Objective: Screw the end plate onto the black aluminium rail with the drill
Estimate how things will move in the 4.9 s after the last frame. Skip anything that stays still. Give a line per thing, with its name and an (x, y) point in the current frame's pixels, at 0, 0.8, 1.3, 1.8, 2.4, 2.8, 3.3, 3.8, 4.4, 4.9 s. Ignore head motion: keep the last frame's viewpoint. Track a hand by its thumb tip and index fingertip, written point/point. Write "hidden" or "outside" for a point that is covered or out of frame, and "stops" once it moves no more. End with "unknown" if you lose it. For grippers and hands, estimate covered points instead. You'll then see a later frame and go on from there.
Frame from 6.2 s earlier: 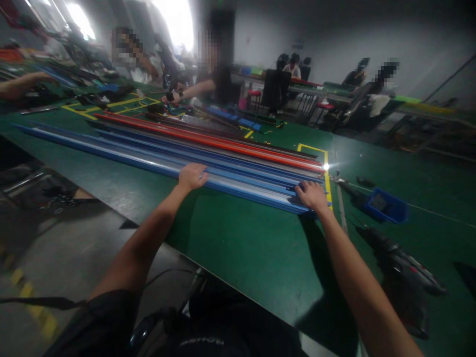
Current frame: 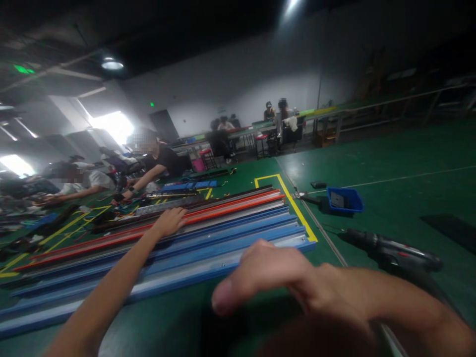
black aluminium rail: (190, 207) (190, 207) (188, 209) (188, 207) (191, 205) (189, 204) (189, 203) (184, 204) (180, 206) (179, 211)
left hand: (185, 220)/(186, 215) (195, 217)/(193, 215) (192, 217)/(188, 219) (191, 216)/(185, 218) (189, 215)/(186, 214) (188, 213)/(186, 210) (186, 209)/(183, 207) (183, 209)/(180, 207) (178, 209)/(173, 209) (175, 213)/(172, 214)
right hand: (257, 352)/(212, 293) (261, 198)/(262, 195) unknown

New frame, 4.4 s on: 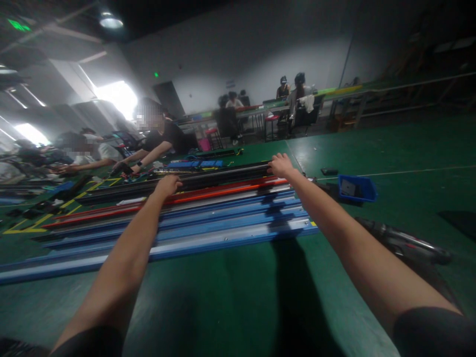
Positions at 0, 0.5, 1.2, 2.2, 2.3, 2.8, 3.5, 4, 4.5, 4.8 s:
black aluminium rail: (186, 180) (185, 184) (183, 189) (176, 200) (176, 200) (171, 207) (169, 216) (166, 230) (162, 244) (161, 252)
left hand: (184, 185)/(180, 184) (182, 188)/(178, 188) (176, 191)/(177, 193) unknown
right hand: (267, 170)/(270, 168) (272, 171)/(274, 169) (276, 175)/(278, 172) (279, 184)/(282, 181) (279, 186)/(282, 182) (282, 194)/(284, 189) (290, 197)/(292, 194) (291, 208)/(294, 205) (295, 219)/(296, 217) (296, 226)/(300, 225)

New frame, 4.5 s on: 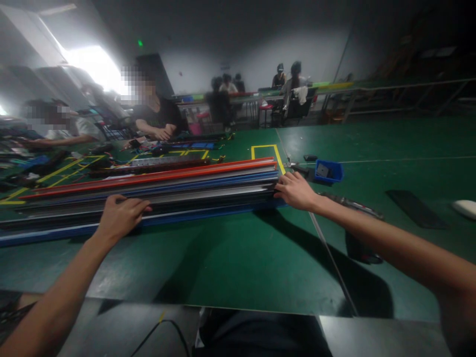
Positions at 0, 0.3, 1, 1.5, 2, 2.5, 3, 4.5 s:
black aluminium rail: (156, 207) (155, 213) (159, 223) (161, 232) (161, 232) (161, 232) (170, 228) (186, 228)
red aluminium rail: (161, 178) (161, 178) (161, 178) (161, 178) (161, 178) (161, 178) (161, 178) (177, 172)
left hand: (141, 207)/(149, 204) (140, 213)/(148, 211) (139, 233)/(152, 230) (144, 241)/(155, 240) (144, 237)/(151, 235) (141, 242)/(154, 238) (158, 231)/(169, 222) (180, 174)/(179, 177)
right hand: (276, 192)/(278, 191) (276, 198)/(279, 197) (276, 214)/(280, 215) (275, 218)/(279, 218) (274, 219)/(276, 220) (273, 219)/(273, 221) (273, 208)/(273, 204) (259, 162)/(263, 165)

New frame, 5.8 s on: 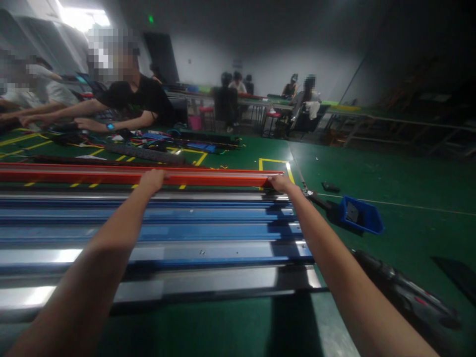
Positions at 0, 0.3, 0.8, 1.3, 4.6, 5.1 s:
silver-grey aluminium rail: (158, 196) (158, 196) (158, 196) (158, 196) (168, 185) (170, 185)

